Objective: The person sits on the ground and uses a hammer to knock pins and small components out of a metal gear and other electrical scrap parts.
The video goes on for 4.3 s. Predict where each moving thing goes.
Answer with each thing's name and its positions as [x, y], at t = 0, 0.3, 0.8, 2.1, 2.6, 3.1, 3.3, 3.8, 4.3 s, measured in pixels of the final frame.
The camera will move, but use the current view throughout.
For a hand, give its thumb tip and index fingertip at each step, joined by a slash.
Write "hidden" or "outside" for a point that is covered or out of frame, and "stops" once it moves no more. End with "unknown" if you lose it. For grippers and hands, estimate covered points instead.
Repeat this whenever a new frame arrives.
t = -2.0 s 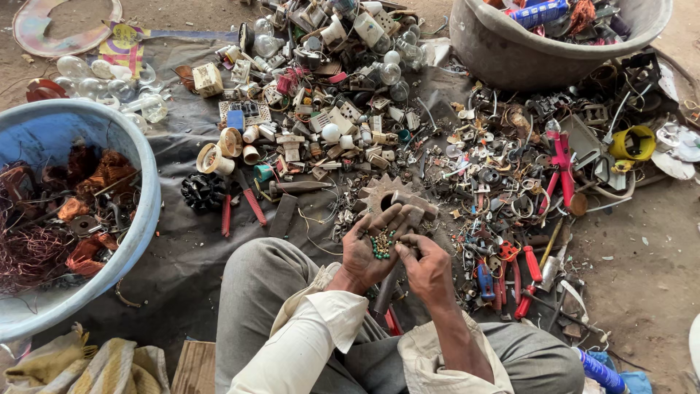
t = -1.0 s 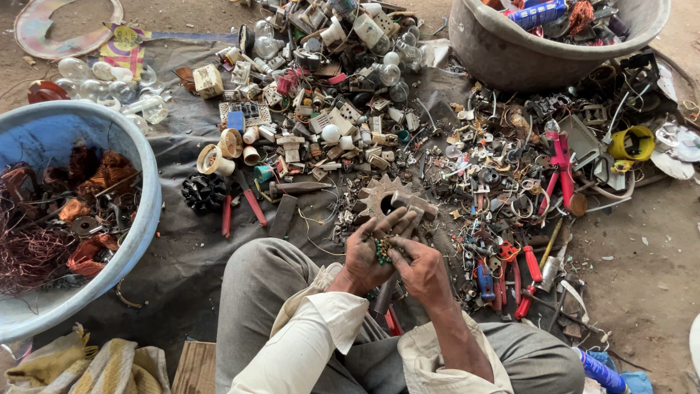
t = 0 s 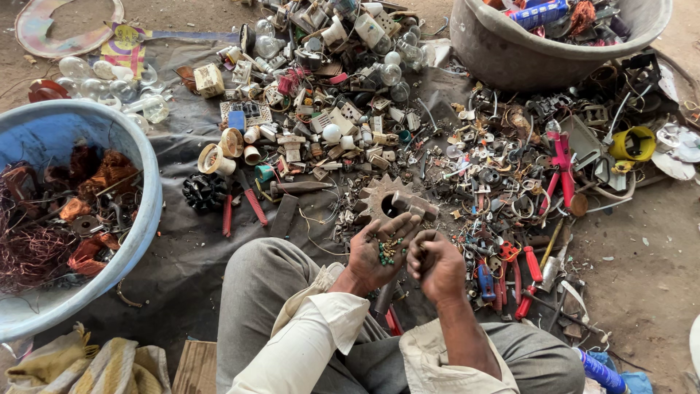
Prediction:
right hand: [429, 241]/[422, 240] [396, 246]/[395, 238] [397, 252]/[394, 239] [396, 249]/[394, 239] [391, 250]/[391, 245] [396, 252]/[395, 245] [403, 243]/[399, 241] [392, 254]/[391, 244] [424, 236]/[418, 236]

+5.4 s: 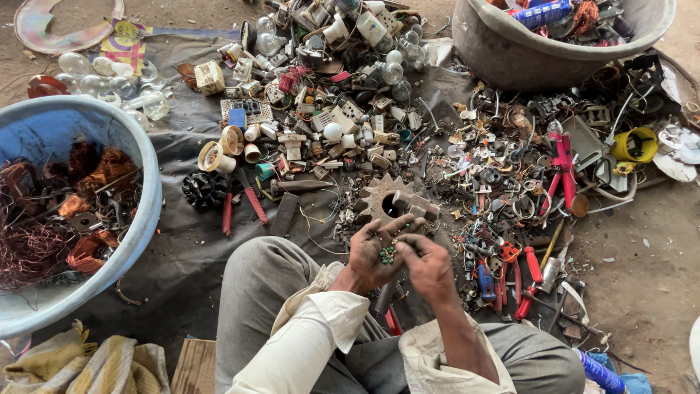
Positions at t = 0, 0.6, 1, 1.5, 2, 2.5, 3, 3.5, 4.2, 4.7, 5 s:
left hand: [379, 217]/[414, 214] [374, 218]/[408, 212] [376, 222]/[410, 216] [377, 222]/[410, 215] [380, 223]/[415, 222] [374, 214]/[408, 211] [369, 212]/[402, 206] [379, 220]/[415, 214] [371, 220]/[408, 212] [374, 224]/[408, 215] [377, 222]/[414, 218]
right hand: [402, 246]/[398, 241] [392, 257]/[391, 245] [394, 254]/[393, 243] [401, 243]/[402, 234] [397, 256]/[389, 246] [471, 239]/[465, 236] [421, 283]/[425, 280] [409, 320]/[415, 317] [390, 263]/[390, 252] [421, 257]/[413, 251] [392, 264]/[389, 246]

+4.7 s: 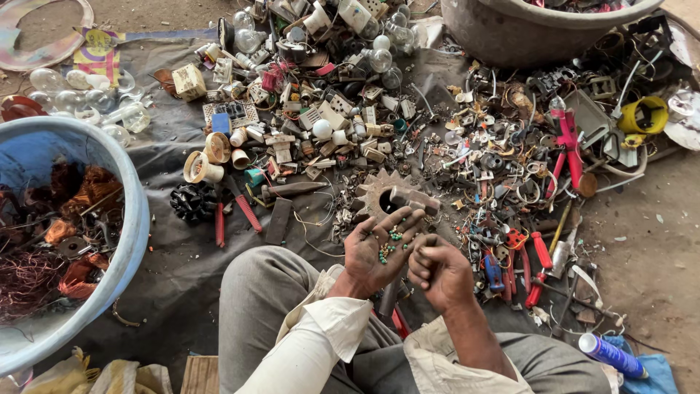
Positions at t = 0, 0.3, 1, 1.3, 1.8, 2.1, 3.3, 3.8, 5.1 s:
handful of small green bits: [388, 247] [391, 249] [394, 245] [390, 239] [382, 241] [340, 225] hidden hidden hidden
handful of small brass pins: hidden hidden hidden hidden hidden hidden [421, 248] [436, 280] hidden
left hand: [374, 220]/[408, 209] [376, 219]/[415, 211] [378, 217]/[415, 212] [371, 213]/[407, 204] [375, 216]/[398, 208] [322, 205]/[336, 209] [357, 200]/[359, 198] [358, 203]/[360, 200] [281, 179]/[291, 180]
right hand: [425, 252]/[416, 246] [394, 261]/[390, 243] [431, 238]/[428, 238] [400, 251]/[398, 248] [420, 243]/[418, 244] [441, 236]/[444, 245] [437, 227]/[419, 225] [456, 260]/[440, 258] [358, 247]/[362, 222]

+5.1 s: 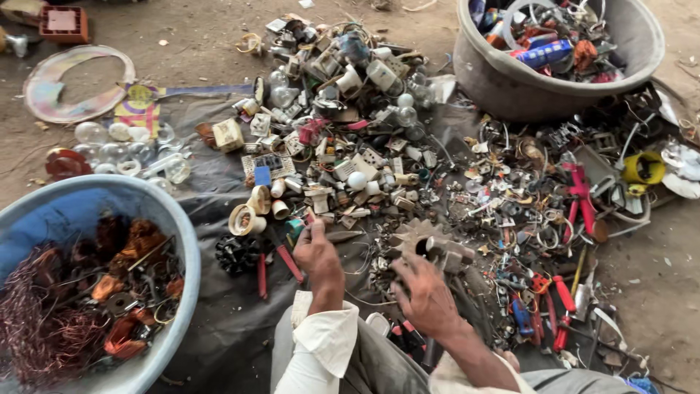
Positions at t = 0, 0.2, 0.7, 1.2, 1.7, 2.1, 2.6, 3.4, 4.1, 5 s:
metal hammer: [452, 256] [452, 256] [456, 253] [452, 248] [458, 249] [442, 244] [452, 244] [446, 248] [428, 250] [426, 251]
small electrical part with brass pins: hidden hidden hidden [395, 234] [400, 247] [398, 250] [403, 245] [402, 249] stops
left hand: [317, 221]/[325, 222] [290, 222]/[276, 215] [342, 193]/[337, 185] [394, 239]/[392, 238] [398, 254]/[394, 243] [401, 255]/[394, 242] [401, 259]/[394, 243] [400, 256]/[393, 247] stops
right hand: [395, 287]/[397, 263] [421, 320]/[419, 288] [430, 294]/[448, 273] [421, 289]/[440, 285] [441, 283]/[439, 286] [441, 285]/[443, 278] [448, 282]/[452, 280] [448, 289]/[448, 280] [426, 285]/[435, 280] [432, 286]/[443, 277]

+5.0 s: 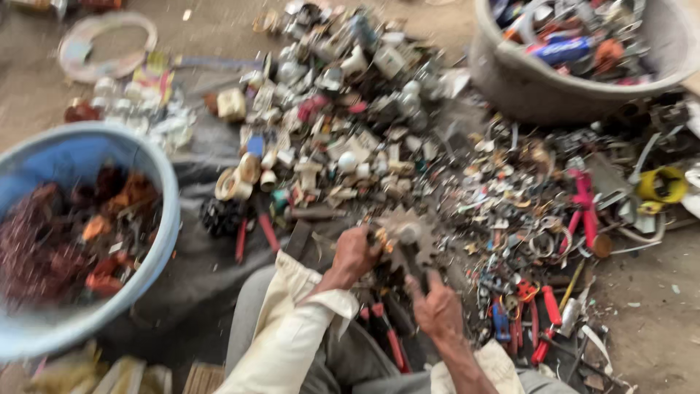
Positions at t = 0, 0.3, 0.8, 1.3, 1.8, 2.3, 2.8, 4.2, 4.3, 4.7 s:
metal hammer: [401, 238] [417, 236] [394, 236] [396, 235] [411, 233] [416, 230] [397, 225] [407, 220] [422, 213] [403, 228]
small electrical part with brass pins: [382, 238] [386, 237] [375, 236] [376, 237] [384, 228] [385, 230] [367, 220] [384, 231] [386, 224] [377, 234]
left hand: [379, 243]/[373, 236] [383, 240]/[376, 231] [383, 243]/[376, 233] [382, 245]/[377, 237] [371, 247]/[381, 228] [377, 237]/[373, 226] [357, 226]/[358, 215] [380, 224]/[377, 225] [377, 223]/[379, 222] [369, 224]/[374, 219]
right hand: [409, 277]/[424, 270] [417, 277]/[427, 261] [403, 273]/[416, 272] [402, 272]/[415, 265] [412, 275]/[417, 268] [415, 273]/[420, 268] [402, 263]/[415, 261] [410, 262]/[411, 257] [422, 257]/[420, 254] [406, 270]/[425, 263]

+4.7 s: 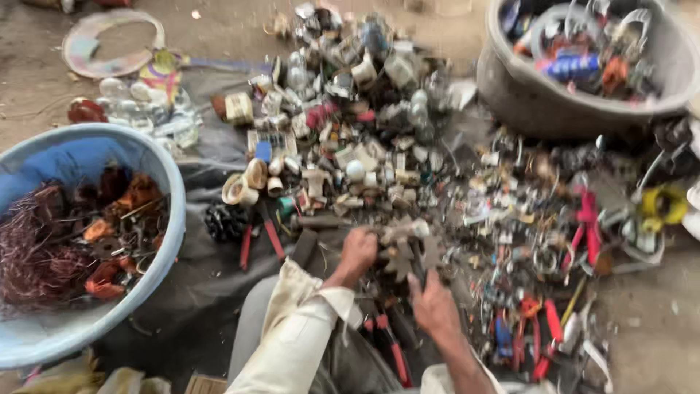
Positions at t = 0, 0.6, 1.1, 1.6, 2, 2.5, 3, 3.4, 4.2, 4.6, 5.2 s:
metal hammer: [411, 233] [542, 300] [439, 242] [420, 231] [428, 223] [441, 215] [440, 219] [421, 225] [430, 234] stops
small electrical part with brass pins: [384, 238] [395, 231] [394, 226] [387, 228] [385, 230] [385, 230] [385, 236] [388, 230] [408, 275] [402, 276] [376, 284]
left hand: [377, 227]/[382, 222] [377, 228]/[383, 226] [392, 227]/[385, 225] [380, 228]/[377, 234] [379, 228]/[371, 234] [376, 229]/[371, 235] [377, 229]/[370, 233] [380, 231]/[369, 236] [402, 269]/[403, 276] [399, 275]/[401, 276] [373, 265]/[375, 263]
right hand: [413, 276]/[432, 269] [450, 271]/[458, 268] [434, 283]/[432, 293] [418, 275]/[427, 270] [430, 269]/[439, 258] [439, 269]/[451, 253] [437, 271]/[449, 253] [418, 270]/[433, 266] [418, 285]/[415, 278] [457, 288]/[459, 280] [463, 305]/[456, 287]

